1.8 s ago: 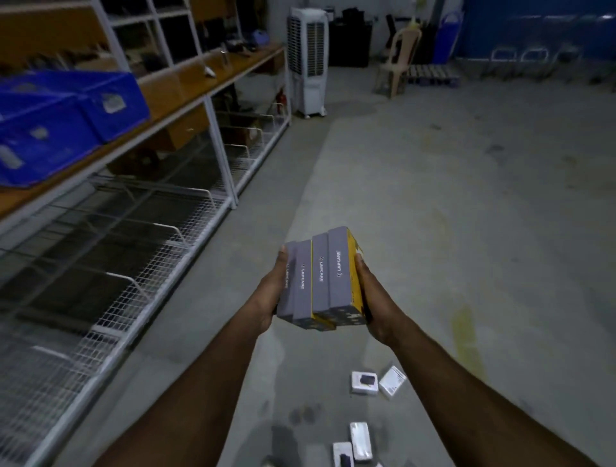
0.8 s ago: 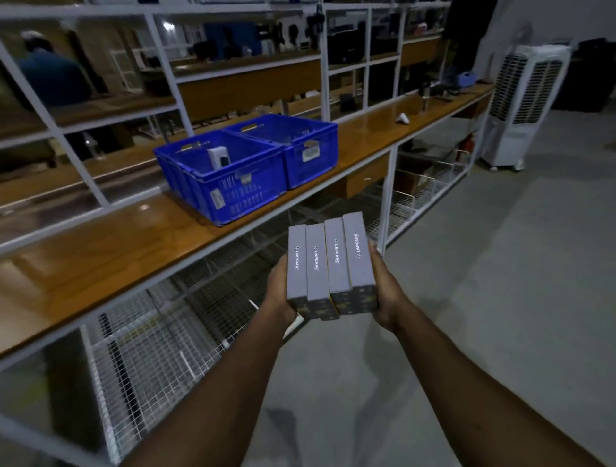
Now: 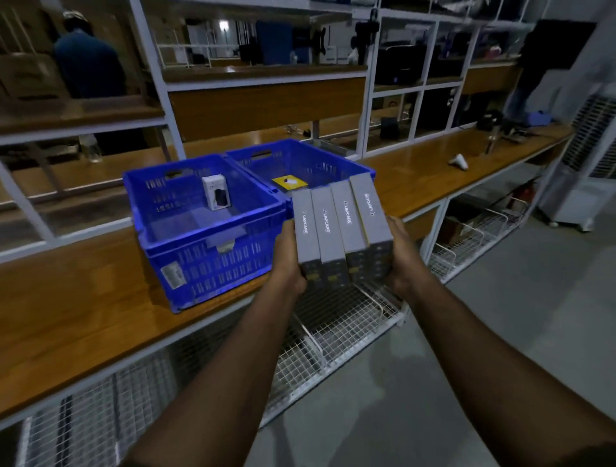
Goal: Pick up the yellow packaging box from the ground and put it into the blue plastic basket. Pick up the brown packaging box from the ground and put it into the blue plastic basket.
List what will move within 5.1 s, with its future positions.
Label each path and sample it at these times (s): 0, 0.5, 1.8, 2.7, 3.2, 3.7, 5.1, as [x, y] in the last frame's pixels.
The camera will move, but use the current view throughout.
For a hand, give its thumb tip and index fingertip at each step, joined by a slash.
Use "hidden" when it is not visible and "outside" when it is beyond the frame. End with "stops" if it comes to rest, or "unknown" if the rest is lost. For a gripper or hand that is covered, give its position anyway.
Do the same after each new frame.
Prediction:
stack of gray and yellow boxes: [341, 231] [331, 142] [340, 160] [334, 163] hidden hidden hidden
left hand: [306, 220]/[321, 228] [299, 133]/[315, 139] [322, 155]/[324, 169] [212, 251]/[210, 263] outside unknown
right hand: [373, 212]/[368, 216] [354, 125]/[342, 134] [331, 148]/[334, 143] [222, 238]/[220, 239] outside unknown

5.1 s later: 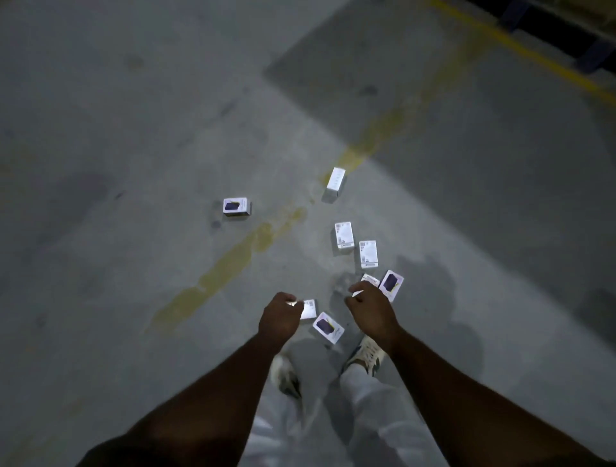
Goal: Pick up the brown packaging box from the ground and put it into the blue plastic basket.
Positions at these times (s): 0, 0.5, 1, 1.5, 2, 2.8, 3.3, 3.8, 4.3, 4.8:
white and brown 65W box: [306, 309] [306, 309] [309, 310] [320, 283] [333, 279] [321, 270] [338, 255] [425, 220] [572, 174] outside
white and brown 65W box: [328, 327] [328, 327] [321, 323] [336, 282] [348, 280] [335, 275] [353, 259] [457, 218] outside outside
white and brown 65W box: [369, 282] [369, 282] [369, 282] [369, 282] [369, 282] [364, 284] [372, 265] [488, 226] outside outside
left hand: [304, 304]/[297, 306] [307, 308]/[301, 295] [308, 321]/[306, 297] [321, 279]/[327, 283] [355, 279]/[327, 270] [341, 274]/[312, 262] [362, 255]/[338, 249] [461, 218]/[441, 213] outside/[588, 151] unknown
right hand: [347, 299]/[347, 293] [319, 315]/[332, 305] [317, 332]/[332, 311] [339, 279]/[342, 279] [356, 278]/[361, 274] [353, 283]/[371, 291] [371, 269]/[383, 261] [493, 241]/[521, 222] outside unknown

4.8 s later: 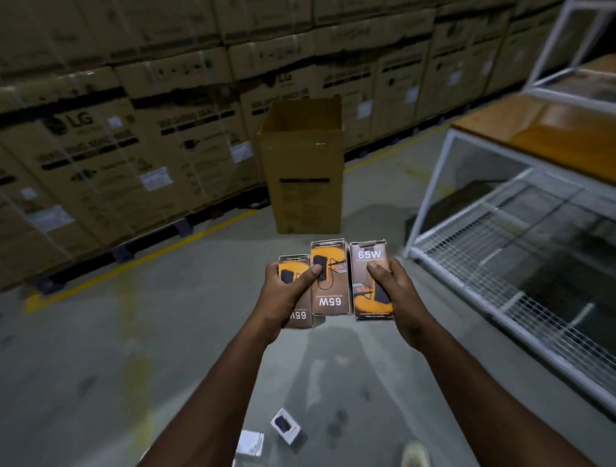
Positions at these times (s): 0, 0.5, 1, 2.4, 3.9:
white and brown 65W box: [295, 291] [480, 210] outside outside hidden
white and brown 65W box: [329, 277] [519, 206] outside outside hidden
white and brown 65W box: [371, 279] [548, 220] outside outside hidden
left hand: [321, 267]/[297, 263] [520, 192]/[475, 189] outside outside [480, 289]/[472, 287]
right hand: [374, 260]/[369, 258] [588, 188]/[564, 187] outside outside [497, 281]/[488, 276]

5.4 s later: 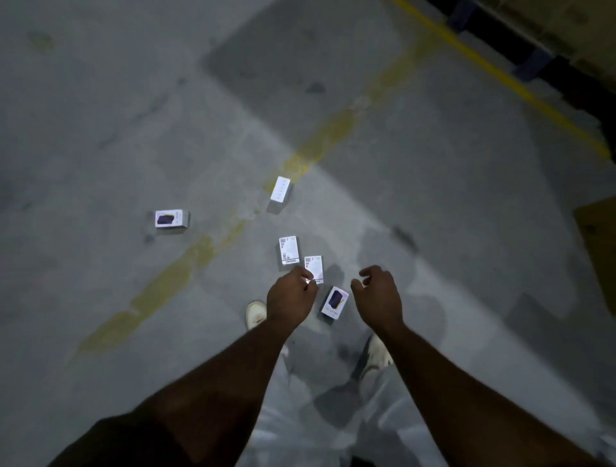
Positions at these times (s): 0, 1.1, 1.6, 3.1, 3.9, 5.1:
white and brown 65W box: [334, 302] [333, 272] [309, 254] [261, 242] [263, 165] hidden
white and brown 65W box: [314, 269] [310, 267] [295, 257] [248, 244] [227, 150] hidden
white and brown 65W box: [289, 250] [289, 250] [289, 250] [280, 233] [303, 171] hidden
left hand: [312, 278]/[311, 279] [316, 263]/[303, 262] [294, 248]/[299, 251] [273, 237]/[240, 243] [272, 158]/[207, 130] unknown
right hand: [354, 279]/[359, 273] [326, 272]/[340, 269] [302, 242]/[310, 239] [277, 225]/[281, 227] [293, 144]/[318, 140] unknown

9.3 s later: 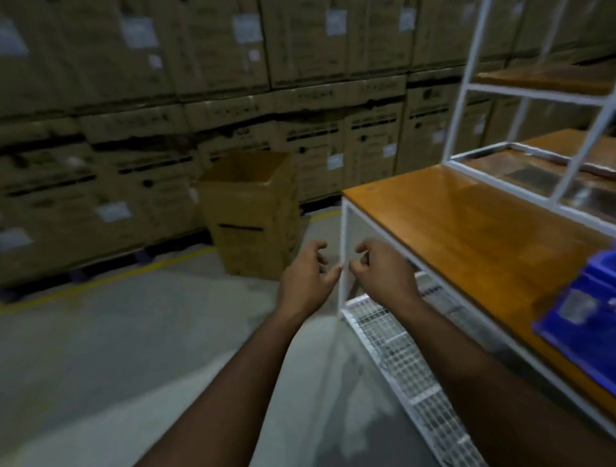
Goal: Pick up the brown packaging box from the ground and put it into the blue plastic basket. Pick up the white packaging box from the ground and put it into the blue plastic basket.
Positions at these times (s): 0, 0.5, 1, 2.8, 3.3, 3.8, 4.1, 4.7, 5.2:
left hand: [341, 264]/[326, 243] [107, 404]/[94, 402] outside outside outside outside outside outside outside
right hand: [351, 257]/[358, 248] [117, 406]/[132, 374] [19, 460]/[25, 441] outside outside outside outside outside outside

